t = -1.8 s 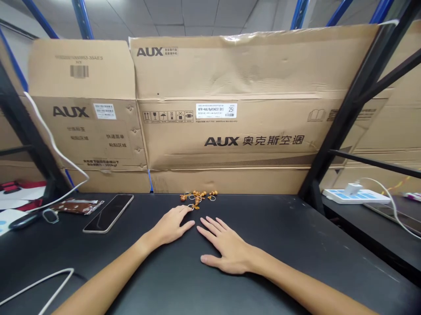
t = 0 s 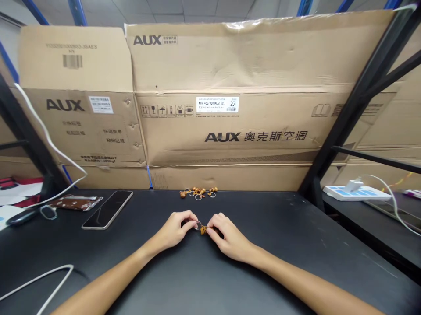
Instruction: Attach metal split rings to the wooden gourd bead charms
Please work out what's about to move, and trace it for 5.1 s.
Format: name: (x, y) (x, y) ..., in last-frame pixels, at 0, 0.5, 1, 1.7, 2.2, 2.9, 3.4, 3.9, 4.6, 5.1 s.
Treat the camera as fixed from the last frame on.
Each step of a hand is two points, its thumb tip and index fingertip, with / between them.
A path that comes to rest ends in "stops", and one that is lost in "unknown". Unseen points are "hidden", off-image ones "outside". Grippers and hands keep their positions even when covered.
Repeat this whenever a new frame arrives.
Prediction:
wooden gourd bead charm: (203, 230) (204, 240) (210, 235) (214, 233) (213, 233) (215, 228) (215, 228) (214, 229) stops
metal split ring: (198, 226) (199, 231) (204, 233) (208, 232) (206, 234) (204, 232) stops
left hand: (198, 220)/(199, 226) (198, 225)/(200, 228) (203, 228)/(204, 233) (207, 236)/(214, 228) (207, 239)/(212, 229) (202, 238)/(206, 232) (203, 237)/(205, 231) (202, 234)/(205, 226) (203, 232)/(208, 225) (205, 233)/(211, 224)
right hand: (208, 228)/(209, 234) (207, 242)/(205, 243) (207, 236)/(207, 237) (211, 232)/(212, 233) (211, 232)/(212, 233) (209, 227)/(210, 230) (209, 228)/(210, 231) (210, 232)/(211, 233) stops

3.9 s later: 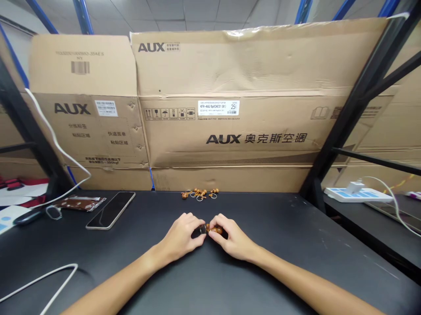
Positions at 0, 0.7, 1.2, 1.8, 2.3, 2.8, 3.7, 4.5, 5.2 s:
wooden gourd bead charm: (216, 229) (214, 231) (213, 231) (212, 228) (210, 229) (212, 230) (211, 233) (207, 232) (205, 227)
metal split ring: (205, 229) (206, 228) (206, 230) (208, 236) (207, 239) (204, 236) (205, 234) (203, 237) (187, 217)
left hand: (204, 234)/(207, 227) (205, 232)/(209, 225) (206, 233)/(213, 224) (204, 231)/(205, 234) (204, 235)/(202, 239) (202, 230)/(200, 234) (201, 231)/(203, 234) (200, 229)/(201, 235) (188, 213)/(185, 219)

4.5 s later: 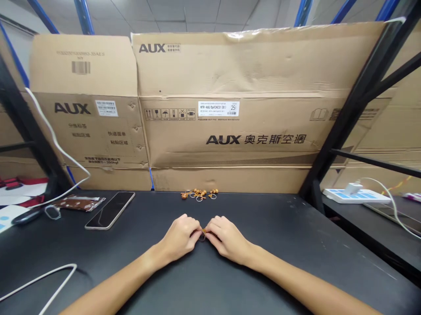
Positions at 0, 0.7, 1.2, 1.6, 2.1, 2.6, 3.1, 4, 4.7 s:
wooden gourd bead charm: (207, 232) (205, 228) (216, 220) stops
wooden gourd bead charm: (184, 195) (184, 195) (184, 195) (187, 194) (206, 226) (204, 226) (208, 238) (202, 236) (198, 232)
metal split ring: (202, 237) (187, 217) (182, 215) (178, 214) (174, 212) stops
metal split ring: (188, 192) (188, 192) (188, 192) hidden hidden hidden hidden (203, 234) (206, 232)
left hand: (199, 230)/(200, 236) (187, 213)/(185, 219) (179, 208)/(177, 205) (191, 209)/(190, 199) (200, 225)/(206, 224) (202, 222)/(205, 221) (206, 230)/(209, 233) (198, 231)/(202, 235) (200, 230)/(201, 236)
right hand: (207, 233)/(207, 238) (208, 229)/(208, 234) (213, 223)/(210, 215) (213, 221)/(210, 216) (214, 221)/(210, 214) (210, 229)/(210, 231) (208, 228)/(208, 233) (205, 236)/(214, 244) (206, 236)/(211, 242)

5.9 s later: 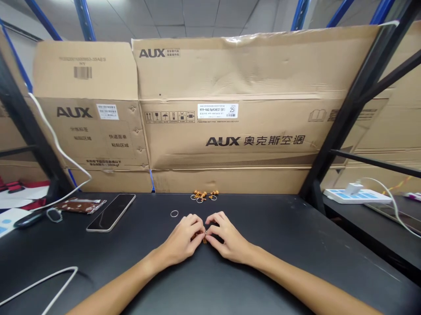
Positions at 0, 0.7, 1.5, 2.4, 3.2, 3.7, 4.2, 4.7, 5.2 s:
wooden gourd bead charm: (204, 239) (194, 234) (205, 235) (218, 227) (229, 223) (236, 220) stops
wooden gourd bead charm: (204, 194) (204, 194) (204, 194) (204, 194) (211, 219) (213, 227) stops
wooden gourd bead charm: (197, 193) (197, 193) (197, 193) (197, 193) (203, 210) stops
metal split ring: (205, 234) (200, 226) (200, 226) hidden (183, 212) stops
metal split ring: (200, 200) (200, 200) (200, 200) (200, 200) (206, 227) (203, 229) stops
metal split ring: (193, 197) (193, 197) (193, 197) (193, 197) (199, 221) stops
left hand: (202, 232)/(204, 239) (199, 227)/(204, 225) (203, 226)/(204, 228) (195, 219)/(195, 209) (206, 242)/(209, 228) (204, 240)/(206, 231) (202, 233)/(204, 238) (202, 233)/(204, 238) (205, 240)/(203, 238)
right hand: (208, 237)/(208, 240) (210, 231)/(201, 226) (213, 234)/(201, 228) (212, 226)/(209, 218) (219, 217)/(215, 211) (213, 228)/(213, 230) stops

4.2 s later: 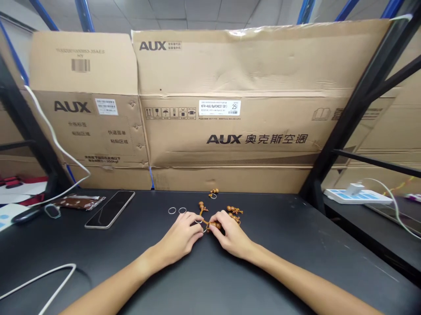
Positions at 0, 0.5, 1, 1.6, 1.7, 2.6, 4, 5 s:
metal split ring: (203, 228) (203, 227) (204, 230) (204, 231) (203, 230) (203, 229) (208, 239) (184, 215)
left hand: (201, 231)/(203, 236) (201, 231)/(203, 236) (204, 238)/(202, 236) (203, 236)/(201, 234) (203, 238)/(202, 236) (202, 234)/(202, 237) (205, 243)/(210, 240) (204, 240)/(206, 237)
right hand: (212, 225)/(211, 227) (211, 226)/(212, 229) (211, 228)/(211, 230) (210, 228)/(210, 229) (209, 230)/(208, 231) (211, 225)/(210, 228) (218, 219)/(214, 220) (216, 225)/(204, 218)

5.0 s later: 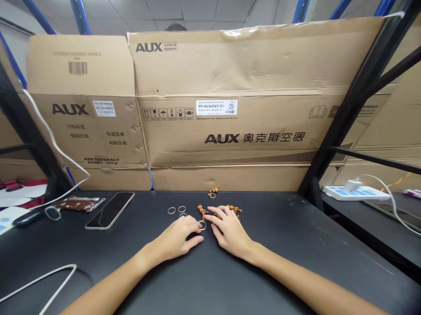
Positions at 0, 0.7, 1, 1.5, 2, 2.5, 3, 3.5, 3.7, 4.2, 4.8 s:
wooden gourd bead charm: (202, 211) (207, 229) (207, 228) (207, 229) (207, 230) (207, 229) (208, 227) (214, 223) (222, 219) (220, 217) hidden
wooden gourd bead charm: (213, 191) (213, 191) (213, 191) (213, 191) (213, 191) (213, 191) (213, 191) (213, 191) (213, 191) (213, 191) (212, 221)
metal split ring: (202, 225) (201, 230) (201, 230) (200, 230) (200, 230) (201, 231) (202, 230) (196, 226) (191, 224) (178, 219) (178, 219)
metal split ring: (212, 195) (212, 195) (212, 195) (212, 195) (212, 195) (212, 195) (212, 195) (212, 195) (212, 195) (212, 195) (206, 227)
left hand: (203, 239)/(205, 236) (200, 234)/(202, 237) (200, 236)/(201, 234) (201, 234)/(200, 232) (201, 234)/(201, 235) (202, 236)/(201, 236) (201, 231)/(203, 236) (198, 229)/(195, 234) (192, 223)/(188, 227) (209, 212)/(213, 205) (206, 230)/(213, 228)
right hand: (215, 224)/(204, 218) (211, 228)/(208, 231) (211, 227)/(210, 230) (211, 227)/(211, 232) (211, 228)/(210, 232) (211, 228)/(210, 232) (214, 223)/(213, 228) (215, 221)/(215, 227) (220, 212)/(222, 220) (216, 217)/(217, 212) (218, 218)/(211, 208)

